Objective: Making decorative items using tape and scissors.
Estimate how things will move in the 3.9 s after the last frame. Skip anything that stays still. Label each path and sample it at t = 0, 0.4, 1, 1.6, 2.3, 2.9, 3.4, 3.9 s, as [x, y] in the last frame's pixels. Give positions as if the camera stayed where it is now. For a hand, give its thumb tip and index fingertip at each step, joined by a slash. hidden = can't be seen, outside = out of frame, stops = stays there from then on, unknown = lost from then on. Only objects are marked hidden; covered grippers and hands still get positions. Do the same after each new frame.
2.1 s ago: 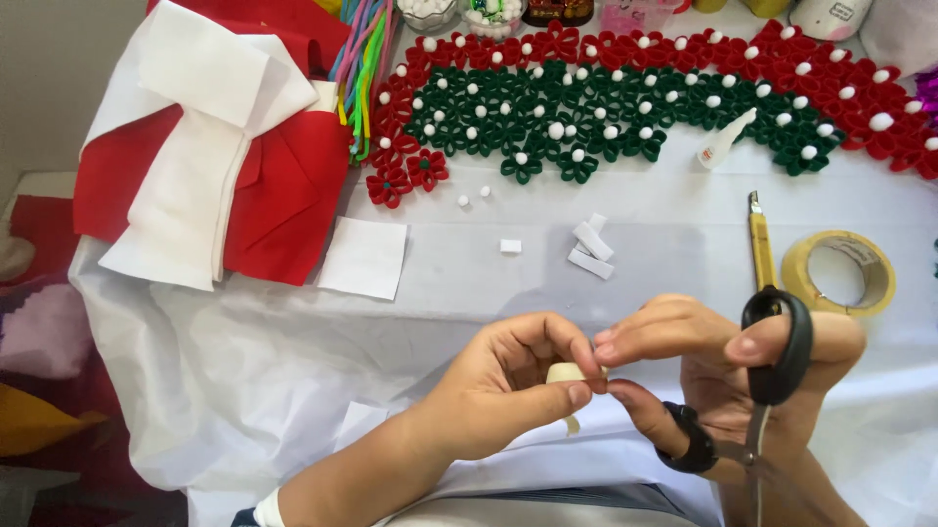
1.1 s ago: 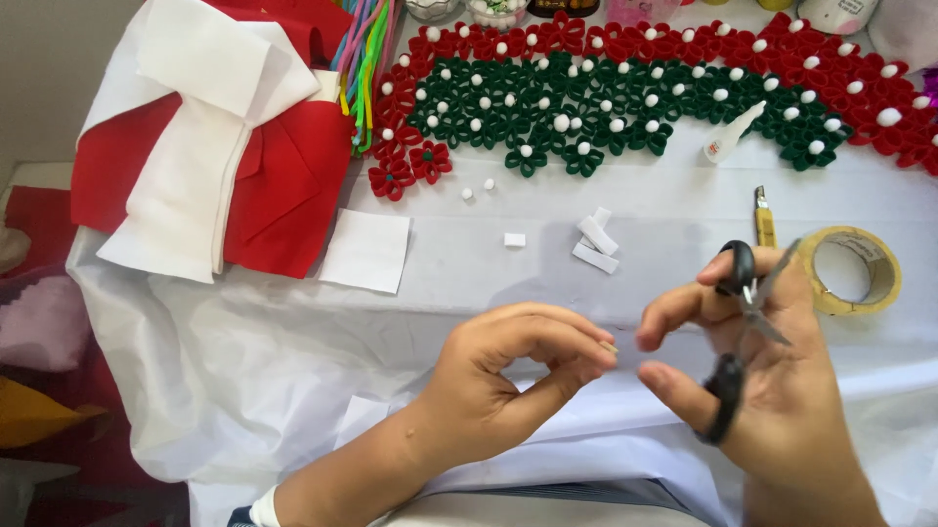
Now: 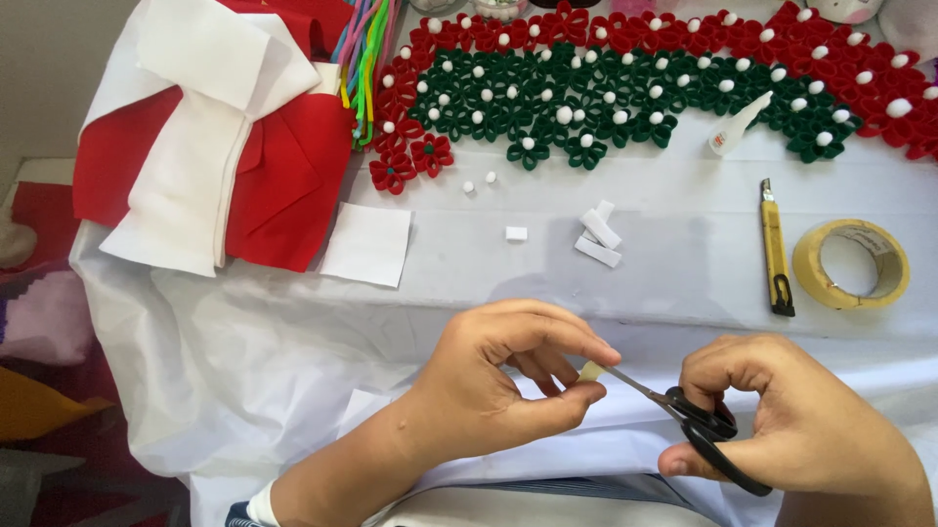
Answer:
black-handled scissors: [683, 416] [679, 415] [674, 414] [693, 421] [829, 279] [736, 321] [737, 324] [766, 276]
strip of yellowish tape: [589, 372] [593, 367] [594, 368] [590, 404] [560, 386] [569, 395] [591, 396] [584, 366]
roll of yellowish tape: [850, 265] [850, 265] [850, 265] [850, 265] [847, 269] [668, 272] stops
left hand: [590, 402]/[604, 365] [588, 399]/[600, 354] [592, 400]/[600, 356] [578, 436]/[608, 324] [565, 398]/[579, 277] [574, 411]/[582, 277] [594, 418]/[591, 281] [585, 395]/[578, 285]
right hand: [663, 476]/[726, 441] [654, 472]/[713, 436] [646, 464]/[717, 440] [682, 479]/[718, 439] [820, 290]/[880, 264] [660, 333]/[736, 293] [652, 352]/[709, 296] [727, 292]/[766, 269]

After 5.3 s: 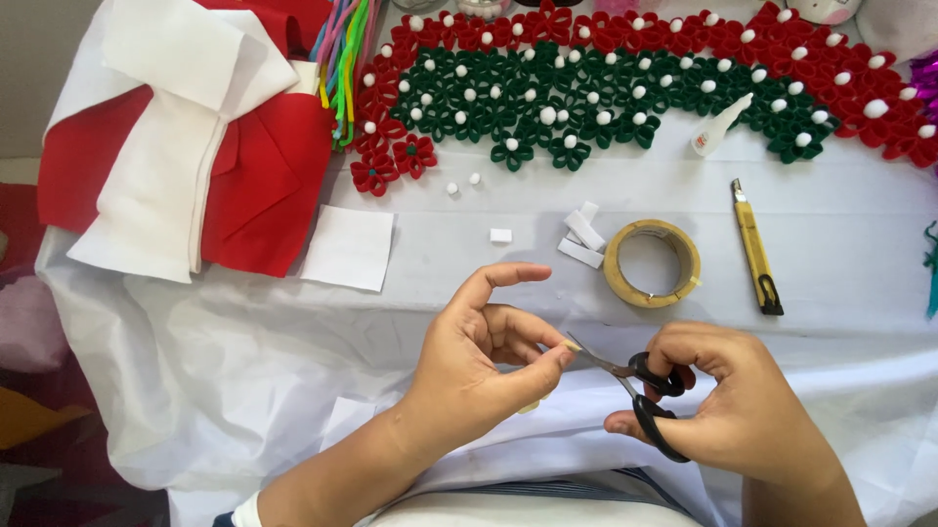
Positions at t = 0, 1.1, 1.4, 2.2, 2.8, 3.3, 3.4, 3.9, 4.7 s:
black-handled scissors: [633, 384] [633, 381] [635, 379] [641, 388] [727, 350] [784, 281] [784, 263] [755, 254] [694, 353]
strip of yellowish tape: [561, 353] [567, 346] [566, 345] [531, 408] [530, 412] [536, 407] [537, 403] [542, 397] [565, 362]
left hand: [560, 364]/[544, 272] [565, 361]/[547, 278] [564, 360]/[550, 283] [567, 376]/[568, 358] [575, 378]/[604, 326] [575, 375]/[596, 316] [573, 372]/[592, 314] [574, 370]/[590, 321] [566, 351]/[564, 281]
right hand: [611, 433]/[668, 405] [609, 428]/[667, 407] [612, 424]/[667, 406] [617, 436]/[671, 417] [631, 360]/[710, 306] [719, 287]/[776, 250] [734, 276]/[788, 250] [716, 265]/[765, 242] [643, 370]/[672, 310]

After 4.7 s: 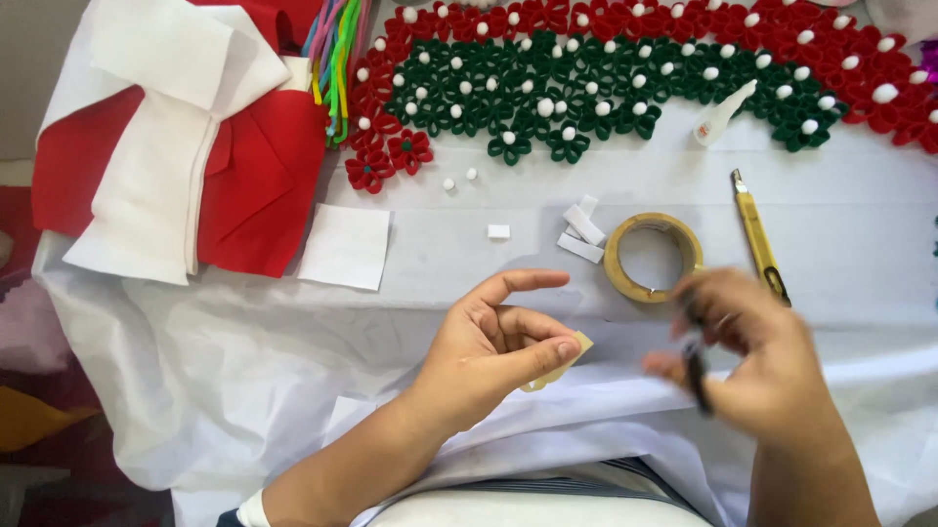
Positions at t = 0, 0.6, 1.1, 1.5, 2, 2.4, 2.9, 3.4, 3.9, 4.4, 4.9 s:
black-handled scissors: [695, 351] [625, 381] [627, 379] [630, 382] [678, 380] [703, 323] [778, 242] [741, 230] [742, 234] [623, 364] [617, 368]
strip of yellowish tape: [564, 360] [561, 344] [562, 343] [550, 389] [529, 397] [562, 409] [551, 397] [551, 395] [571, 368] [551, 341] [542, 330]
left hand: [565, 349]/[564, 279] [561, 353]/[547, 282] [561, 353]/[557, 296] [567, 368]/[576, 342] [556, 376]/[582, 317] [582, 393]/[610, 315] [574, 379]/[591, 304] [576, 372]/[588, 306] [569, 361]/[577, 293] [552, 336]/[542, 282] [541, 333]/[531, 279]
right hand: [644, 368]/[673, 308] [601, 425]/[652, 406] [604, 423]/[662, 409] [606, 426]/[666, 414] [640, 425]/[630, 336] [615, 344]/[687, 298] [733, 262]/[772, 226] [714, 247]/[737, 217] [700, 259]/[751, 218] [602, 410]/[655, 383] [592, 416]/[648, 388]

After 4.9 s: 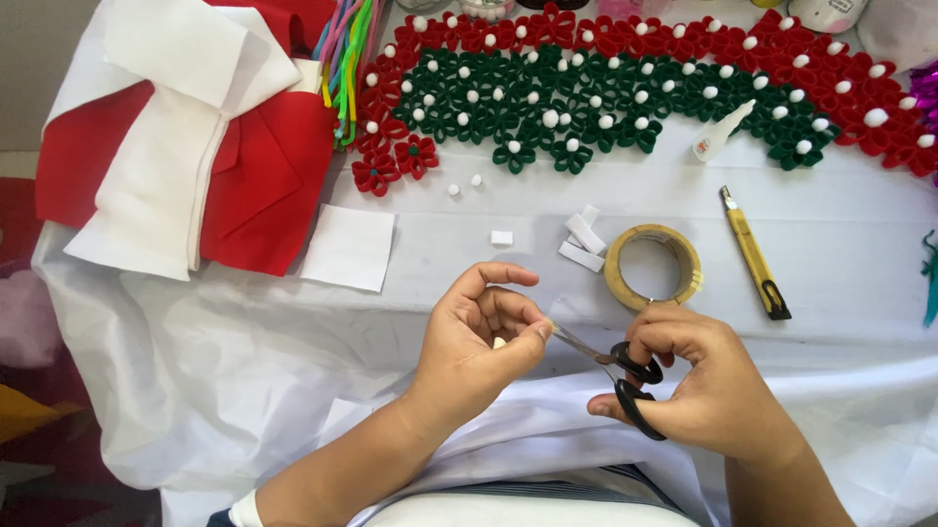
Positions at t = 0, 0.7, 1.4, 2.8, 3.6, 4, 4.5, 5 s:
black-handled scissors: [617, 370] [617, 364] [618, 364] [701, 314] [734, 234] [742, 231] [732, 235] [644, 371]
strip of yellowish tape: [544, 331] [553, 327] [552, 329] [533, 381] [528, 376] [528, 373] [527, 372] [569, 349]
left hand: [543, 334]/[534, 281] [547, 340]/[541, 288] [546, 338]/[548, 296] [580, 395]/[601, 327] [573, 386]/[591, 316] [574, 384]/[592, 315] [573, 381]/[588, 313] [566, 343]/[549, 279]
right hand: [591, 418]/[647, 391] [591, 407]/[648, 388] [591, 407]/[653, 391] [626, 341]/[685, 288] [721, 259]/[741, 220] [717, 258]/[743, 218] [708, 255]/[740, 215] [615, 418]/[665, 390]

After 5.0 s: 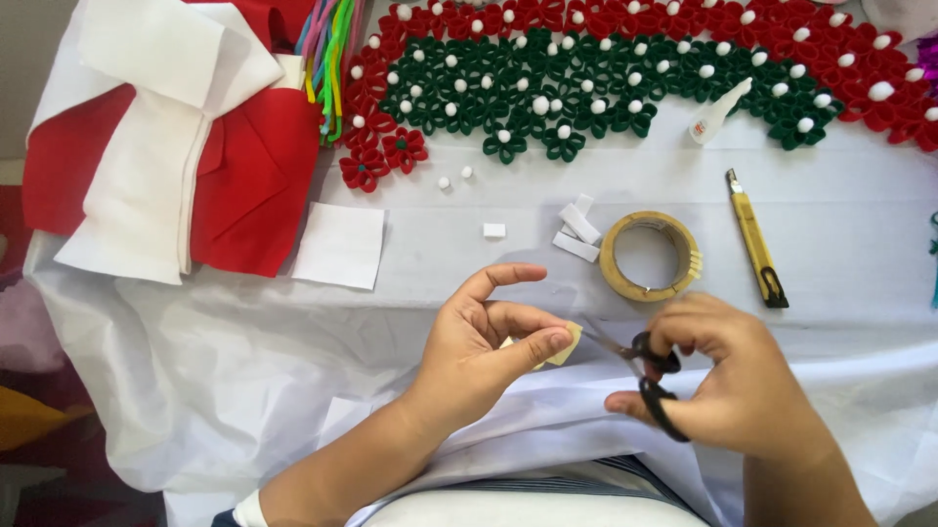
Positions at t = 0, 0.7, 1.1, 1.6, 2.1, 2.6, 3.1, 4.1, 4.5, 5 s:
black-handled scissors: [640, 365] [637, 371] [639, 371] [647, 373] [681, 415] [701, 308] [757, 222] [744, 215] [775, 248] [602, 342]
strip of yellowish tape: [563, 346] [562, 348] [559, 350] [558, 376] [565, 424] [574, 412] [569, 406] [569, 402] [564, 363] [545, 330]
left hand: [559, 340]/[542, 273] [562, 345]/[542, 281] [560, 344]/[547, 283] [567, 366]/[576, 322] [572, 414]/[581, 335] [581, 401]/[596, 320] [580, 394]/[594, 314] [575, 388]/[589, 312] [562, 355]/[561, 278] [546, 325]/[526, 254]
right hand: [612, 414]/[662, 384] [609, 421]/[668, 397] [610, 417]/[670, 396] [623, 417]/[686, 398] [676, 460]/[675, 428] [621, 332]/[673, 281] [713, 237]/[759, 202] [706, 238]/[751, 204] [712, 268]/[750, 212] [578, 387]/[623, 356]

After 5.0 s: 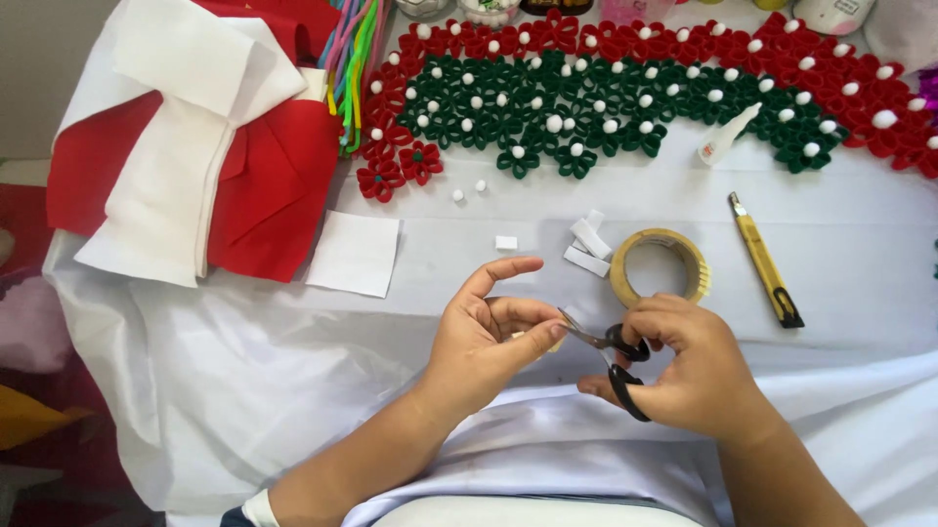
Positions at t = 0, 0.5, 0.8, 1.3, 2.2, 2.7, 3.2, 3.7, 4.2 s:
black-handled scissors: [611, 351] [613, 353] [613, 352] [610, 353] [641, 394] [688, 316] [754, 232] [751, 222] [756, 219]
strip of yellowish tape: [555, 338] [554, 334] [556, 327] [553, 328] [548, 396] [555, 404] [556, 398] stops
left hand: [556, 333]/[537, 264] [551, 338]/[535, 262] [548, 335]/[536, 266] [547, 335]/[537, 272] [559, 384]/[559, 327] [569, 392]/[595, 315] [576, 382]/[594, 315] stops
right hand: [587, 396]/[632, 366] [589, 395]/[637, 367] [588, 394]/[641, 368] [588, 380]/[637, 374] [603, 425]/[641, 406] [616, 343]/[674, 294] [727, 256]/[772, 220] [722, 243]/[754, 206] [726, 244]/[756, 206]

